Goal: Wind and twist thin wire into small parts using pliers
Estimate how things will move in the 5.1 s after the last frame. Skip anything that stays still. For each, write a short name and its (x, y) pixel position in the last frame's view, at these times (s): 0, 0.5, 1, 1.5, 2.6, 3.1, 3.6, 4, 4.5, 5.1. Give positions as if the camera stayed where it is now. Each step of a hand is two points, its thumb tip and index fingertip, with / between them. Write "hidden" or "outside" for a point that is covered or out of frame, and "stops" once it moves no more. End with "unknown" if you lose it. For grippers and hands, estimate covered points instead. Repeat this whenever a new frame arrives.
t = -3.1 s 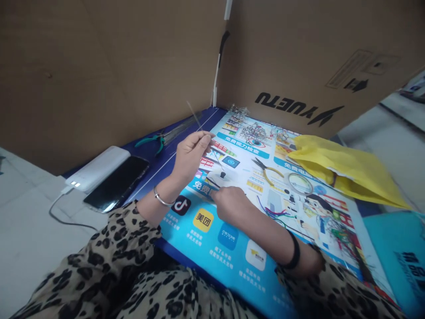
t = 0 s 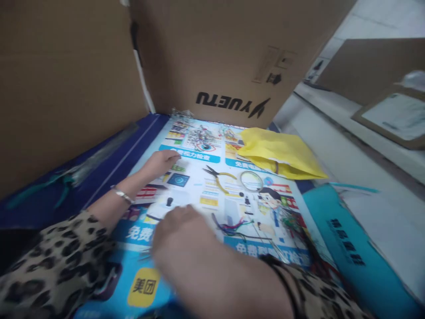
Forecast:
long thin silver wire: (181, 159) (165, 159) (185, 162) (202, 178) (200, 177) (208, 166) (205, 185) (289, 172) (325, 224) (206, 235)
left hand: (178, 159)/(180, 162) (176, 161)/(180, 162) (177, 162)/(182, 164) (193, 180)/(198, 177) (182, 170)/(186, 172) (189, 170)/(194, 173) (197, 196)/(205, 196) (184, 207)/(190, 201) (197, 236)/(201, 230) (187, 223)/(195, 217)

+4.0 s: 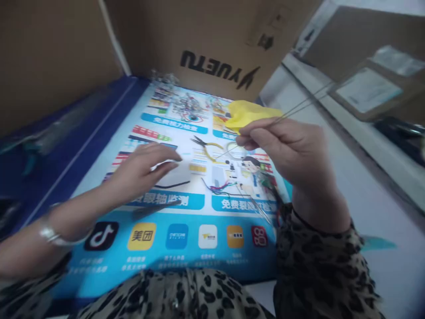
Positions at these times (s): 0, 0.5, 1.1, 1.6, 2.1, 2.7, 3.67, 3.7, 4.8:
long thin silver wire: (276, 121) (296, 168) (199, 188) (202, 178) (214, 167) (213, 164) (185, 139) stops
bundle of short silver wires: (150, 209) hidden hidden hidden (168, 202) (171, 198) (168, 151) stops
left hand: (176, 166)/(182, 162) (190, 191)/(194, 188) (182, 175)/(188, 173) (184, 190)/(196, 190) (160, 208)/(161, 206) (161, 201)/(163, 201) (172, 156)/(175, 160) stops
right hand: (253, 132)/(242, 141) (267, 178)/(257, 182) (210, 195)/(203, 198) (189, 193)/(189, 198) (199, 185)/(195, 193) (202, 183)/(199, 192) (177, 147)/(175, 160) (177, 146)/(174, 157) (175, 145)/(174, 156)

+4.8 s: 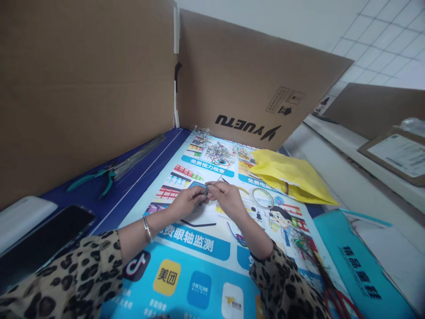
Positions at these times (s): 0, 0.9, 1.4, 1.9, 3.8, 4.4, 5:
long thin silver wire: (218, 180) (243, 191) (244, 193) hidden hidden hidden hidden
bundle of short silver wires: (205, 191) (207, 193) (205, 191) (199, 190) (203, 208) (206, 211) (201, 209)
left hand: (205, 196)/(207, 200) (201, 197)/(207, 200) (198, 196)/(202, 195) (196, 195)/(199, 194) (199, 216)/(202, 222) (199, 218)/(203, 223) (196, 213)/(202, 216)
right hand: (210, 186)/(207, 196) (252, 196)/(247, 199) (257, 195)/(253, 197) unknown

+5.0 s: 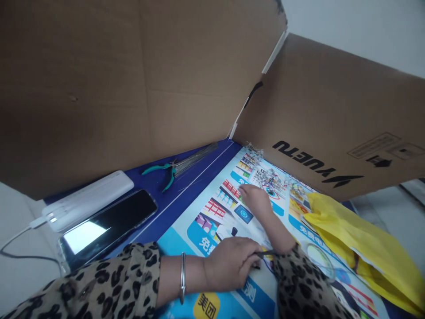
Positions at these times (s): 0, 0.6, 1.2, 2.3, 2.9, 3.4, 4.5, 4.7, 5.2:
bundle of short silver wires: (262, 253) (251, 237) (251, 242) (256, 240) (250, 229) (250, 226) (257, 262) (254, 261) (251, 259)
left hand: (257, 257)/(261, 263) (251, 240)/(255, 243) (251, 245)/(256, 248) (255, 249)/(256, 260) (249, 237)/(251, 244) (248, 236)/(250, 242) (260, 275)/(254, 276) (259, 276)/(251, 276) (257, 274)/(250, 274)
right hand: (242, 190)/(241, 193) (204, 174)/(204, 178) (218, 165)/(216, 165) (299, 184)/(303, 182) (215, 171)/(217, 171) (248, 204)/(244, 199) (339, 296)/(321, 275) outside outside

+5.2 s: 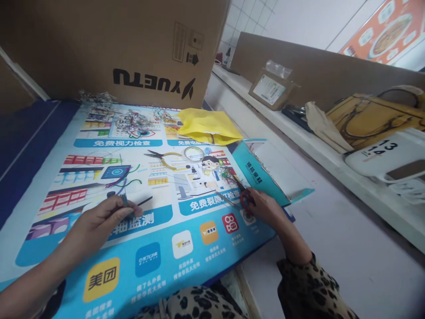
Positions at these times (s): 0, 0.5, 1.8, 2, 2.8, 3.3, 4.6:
bundle of short silver wires: (125, 203) (126, 202) (142, 209) (144, 210) (135, 229) (129, 232) (132, 225)
red-handled scissors: (245, 192) (253, 194) (180, 213) (177, 212) (173, 210) (170, 208) (170, 206)
left hand: (133, 208)/(136, 211) (130, 208)/(135, 209) (138, 217)/(143, 227) (140, 220)/(146, 228) (146, 224)/(143, 235) (144, 224)/(140, 234) (144, 220)/(139, 231)
right hand: (251, 202)/(247, 192) (258, 202)/(253, 189) (162, 221)/(169, 216) (159, 220)/(167, 216) (158, 214)/(172, 223) (159, 213)/(177, 224) (164, 216)/(170, 218)

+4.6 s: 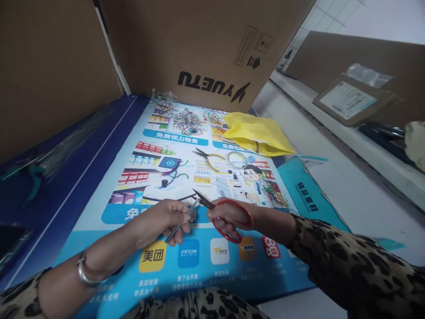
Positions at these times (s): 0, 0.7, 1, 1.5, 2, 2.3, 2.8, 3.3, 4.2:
bundle of short silver wires: (185, 218) (182, 218) (185, 213) (185, 207) (174, 188) (169, 184) (167, 183) (172, 183) (177, 188)
red-handled scissors: (216, 209) (215, 211) (222, 217) (295, 221) (284, 219) stops
left hand: (196, 217)/(189, 225) (195, 215)/(189, 222) (191, 214)/(190, 220) (189, 208)/(190, 212) (178, 187)/(179, 188) (173, 185)/(176, 185) (171, 184)/(175, 183) (173, 187)/(177, 186) (178, 190)/(180, 191)
right hand: (209, 217)/(216, 221) (208, 218)/(221, 227) (216, 227)/(219, 232) (292, 226)/(285, 211) (247, 211)/(242, 209) (218, 199)/(211, 199) (209, 195)/(202, 190) (183, 191)/(176, 194) (182, 194)/(181, 201)

